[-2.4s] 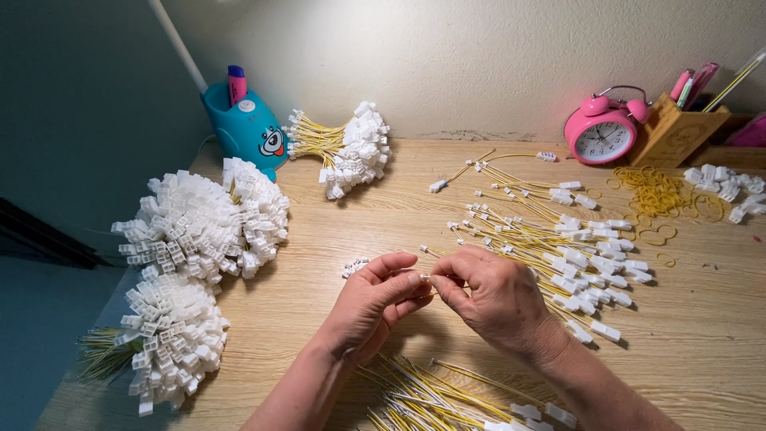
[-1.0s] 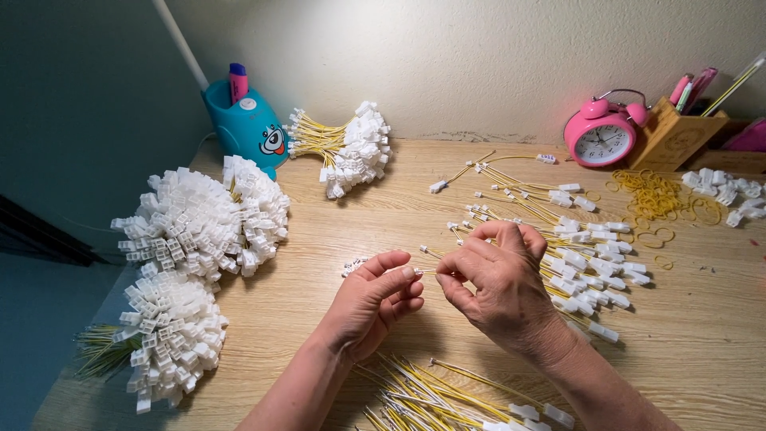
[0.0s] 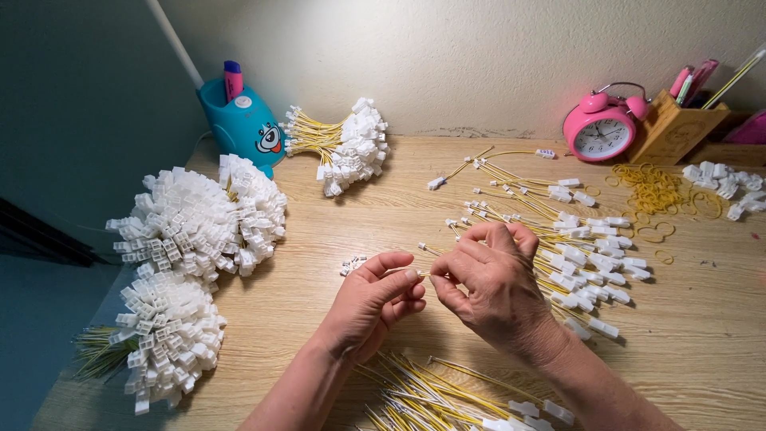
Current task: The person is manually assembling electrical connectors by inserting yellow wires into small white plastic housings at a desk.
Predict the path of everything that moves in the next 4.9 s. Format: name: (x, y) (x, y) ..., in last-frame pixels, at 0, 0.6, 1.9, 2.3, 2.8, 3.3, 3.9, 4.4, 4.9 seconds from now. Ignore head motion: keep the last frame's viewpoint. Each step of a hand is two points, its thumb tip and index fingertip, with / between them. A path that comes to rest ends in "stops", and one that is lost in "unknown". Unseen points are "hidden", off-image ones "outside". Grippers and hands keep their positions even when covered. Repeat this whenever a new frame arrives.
yellow and white wire pair with white plug: (461, 283) (485, 262) stops
small white plastic housing: (420, 273) (443, 268) (443, 268) (443, 268) (443, 268) hidden hidden hidden hidden
yellow and white wire pair with white plug: (494, 382) (494, 382) (414, 283) (445, 292) (452, 299) (448, 287) (450, 276) (448, 281) (461, 281)
left hand: (415, 276)/(408, 260) (414, 276)/(417, 255) (448, 281)/(450, 295) (412, 255)/(416, 267) (424, 266)/(428, 280) (407, 257)/(410, 256) (378, 242)/(379, 238) (397, 260)/(397, 273) (306, 264)/(308, 262)
right hand: (438, 271)/(441, 283) (507, 368)/(519, 360) (458, 304)/(464, 309) (494, 324)/(500, 323) (449, 292)/(451, 273) (436, 275)/(441, 289) (436, 268)/(443, 284) (434, 272)/(441, 288) (444, 273)/(454, 291)

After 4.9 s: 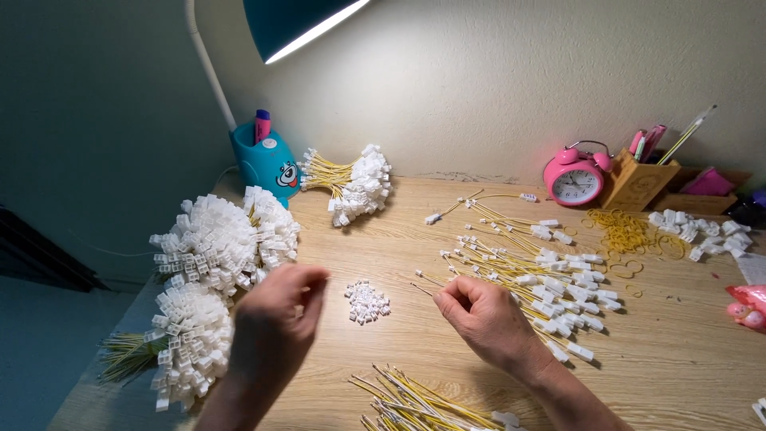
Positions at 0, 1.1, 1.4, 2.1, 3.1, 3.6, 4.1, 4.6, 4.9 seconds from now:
left hand: (324, 281)/(326, 279) (416, 299)/(409, 303) (413, 297)/(408, 306) (341, 262)/(345, 256) (396, 287)/(397, 285) (411, 292)/(414, 286) (416, 297)/(417, 288) stops
right hand: (440, 297)/(449, 314) (426, 300)/(438, 316) (418, 302)/(420, 311) (427, 301)/(427, 309) (434, 300)/(433, 303) (432, 298)/(434, 307) (437, 294)/(440, 305) (439, 300)/(444, 311) (440, 299)/(446, 312)

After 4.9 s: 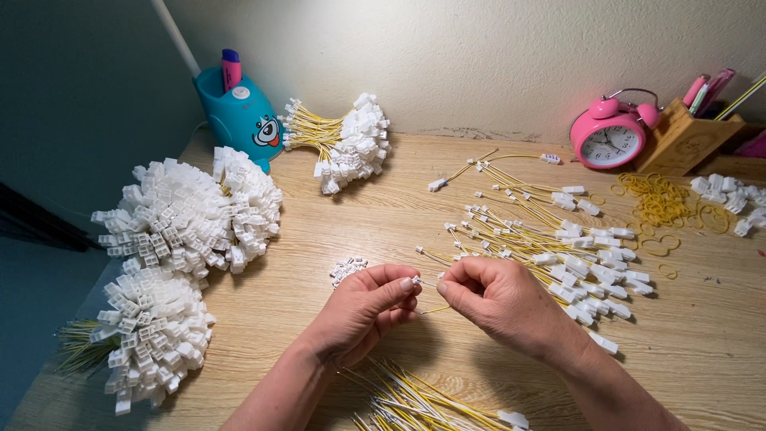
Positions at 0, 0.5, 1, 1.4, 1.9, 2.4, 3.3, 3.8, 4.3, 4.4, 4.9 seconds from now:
small white plastic housing: (415, 280) (417, 283) (417, 286) (418, 286) (421, 294) (422, 298) (425, 296) (423, 287) stops
left hand: (412, 284)/(415, 277) (414, 286)/(417, 281) (416, 290)/(419, 287) (417, 290)/(418, 287) (419, 296)/(422, 296) (421, 300)/(423, 300) (425, 298)/(427, 299) (417, 287)/(419, 282) (421, 288)/(422, 290) stops
right hand: (441, 287)/(448, 303) (443, 288)/(450, 304) (444, 289)/(451, 306) (443, 290)/(451, 309) (450, 296)/(457, 312) (454, 305)/(463, 320) (444, 291)/(458, 308) (438, 291)/(439, 302) (438, 293)/(439, 304) (437, 292)/(439, 305) (435, 288)/(435, 295)

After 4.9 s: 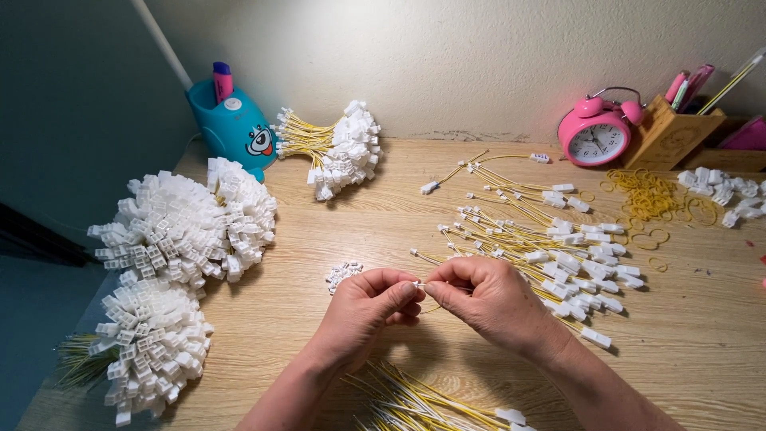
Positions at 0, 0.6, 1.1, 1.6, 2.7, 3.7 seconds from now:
right hand: (428, 289)/(428, 296) (430, 285)/(434, 301) (428, 280)/(425, 277) (432, 299)/(428, 295) (433, 281)/(440, 286) (434, 282)/(441, 290)

